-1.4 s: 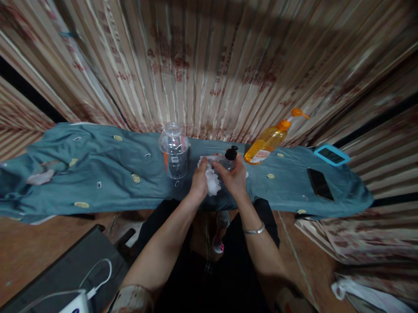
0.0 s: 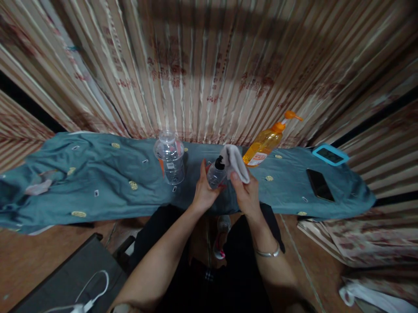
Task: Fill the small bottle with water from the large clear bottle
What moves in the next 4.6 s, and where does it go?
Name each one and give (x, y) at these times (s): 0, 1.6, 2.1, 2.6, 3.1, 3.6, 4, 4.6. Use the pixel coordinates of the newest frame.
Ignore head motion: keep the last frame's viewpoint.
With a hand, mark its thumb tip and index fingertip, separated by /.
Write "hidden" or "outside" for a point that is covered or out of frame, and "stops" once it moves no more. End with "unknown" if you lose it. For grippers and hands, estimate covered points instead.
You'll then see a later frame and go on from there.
small clear bottle with black top: (217, 172) (202, 172) (202, 169) (220, 173) (272, 167) (266, 160) (267, 163) (253, 170)
white tissue: (236, 163) hidden (207, 191) stops
white bottle cap: (242, 177) (242, 177) (242, 177) (242, 177) (242, 177) (242, 177) (242, 177) (227, 168)
left hand: (226, 186)/(206, 159) (213, 174)/(203, 159) (211, 174)/(201, 156) (229, 183)/(210, 154) (227, 198)/(226, 179) (227, 202)/(228, 184) (225, 199)/(225, 179) (205, 186)/(200, 166)

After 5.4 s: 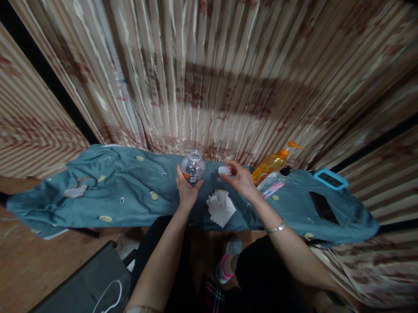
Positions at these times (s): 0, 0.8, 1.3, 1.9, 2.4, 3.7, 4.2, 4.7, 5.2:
white tissue: (221, 207) (221, 207) (221, 207) (221, 207) (221, 207) (224, 164) (226, 184) (227, 186) (238, 182)
large clear bottle with orange label: (193, 169) (197, 174) (197, 175) (198, 175) (201, 173) (217, 178) (215, 181) (213, 178) (226, 189)
white bottle cap: (224, 170) (211, 164) (214, 165) (212, 166) (207, 160) (223, 165) (220, 166) (219, 162) (232, 175)
left hand: (202, 181)/(179, 164) (203, 184)/(192, 167) (203, 184)/(194, 167) (202, 185)/(193, 168) (205, 186)/(192, 167) (219, 194)/(210, 171) (217, 198)/(200, 170) (217, 193)/(203, 174) (233, 207)/(215, 178)
right hand: (221, 175)/(225, 164) (217, 171)/(209, 162) (214, 174)/(212, 158) (212, 173)/(215, 163) (218, 191)/(223, 179) (227, 158)/(216, 166) (218, 171)/(212, 175) (228, 178)/(220, 180) (239, 171)/(230, 180)

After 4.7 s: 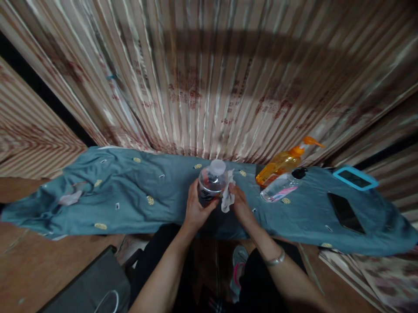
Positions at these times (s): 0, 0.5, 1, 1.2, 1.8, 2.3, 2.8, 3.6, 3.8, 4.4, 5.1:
white tissue: (228, 193) (239, 190) (232, 195) (229, 197) (234, 191) (230, 196) (232, 197) (227, 209) (225, 213) (240, 174) (196, 177)
large clear bottle with orange label: (212, 183) (227, 195) (211, 188) (210, 185) (220, 193) (212, 184) (209, 186) (203, 189) (205, 189) (183, 169) (172, 166)
white bottle cap: (217, 167) (233, 182) (210, 169) (210, 165) (221, 177) (205, 166) (201, 167) (194, 168) (198, 168) (181, 149) (169, 147)
left hand: (216, 200)/(201, 179) (235, 217)/(214, 183) (223, 205)/(200, 178) (219, 200)/(196, 180) (234, 213)/(211, 181) (221, 200)/(199, 180) unknown
right hand: (229, 184)/(220, 185) (241, 178)/(231, 186) unknown

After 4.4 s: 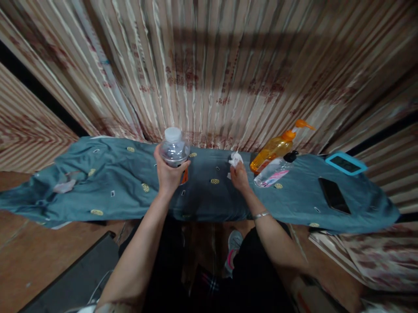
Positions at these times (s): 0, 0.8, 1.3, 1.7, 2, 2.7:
white tissue: (234, 162) (191, 165) (204, 162) (247, 192) (190, 196) (205, 155)
large clear bottle with orange label: (175, 155) (165, 153) stops
white bottle cap: (172, 135) (161, 133) stops
left hand: (188, 164)/(164, 145) (178, 158)/(154, 142) (175, 158)/(152, 142) (175, 158)/(149, 144) (176, 160)/(147, 145) (176, 160)/(151, 144)
right hand: (228, 168)/(231, 163) (194, 175)/(191, 167) (201, 173)/(201, 168) (246, 207)/(240, 197) (196, 209)/(188, 199) (199, 163)/(202, 160)

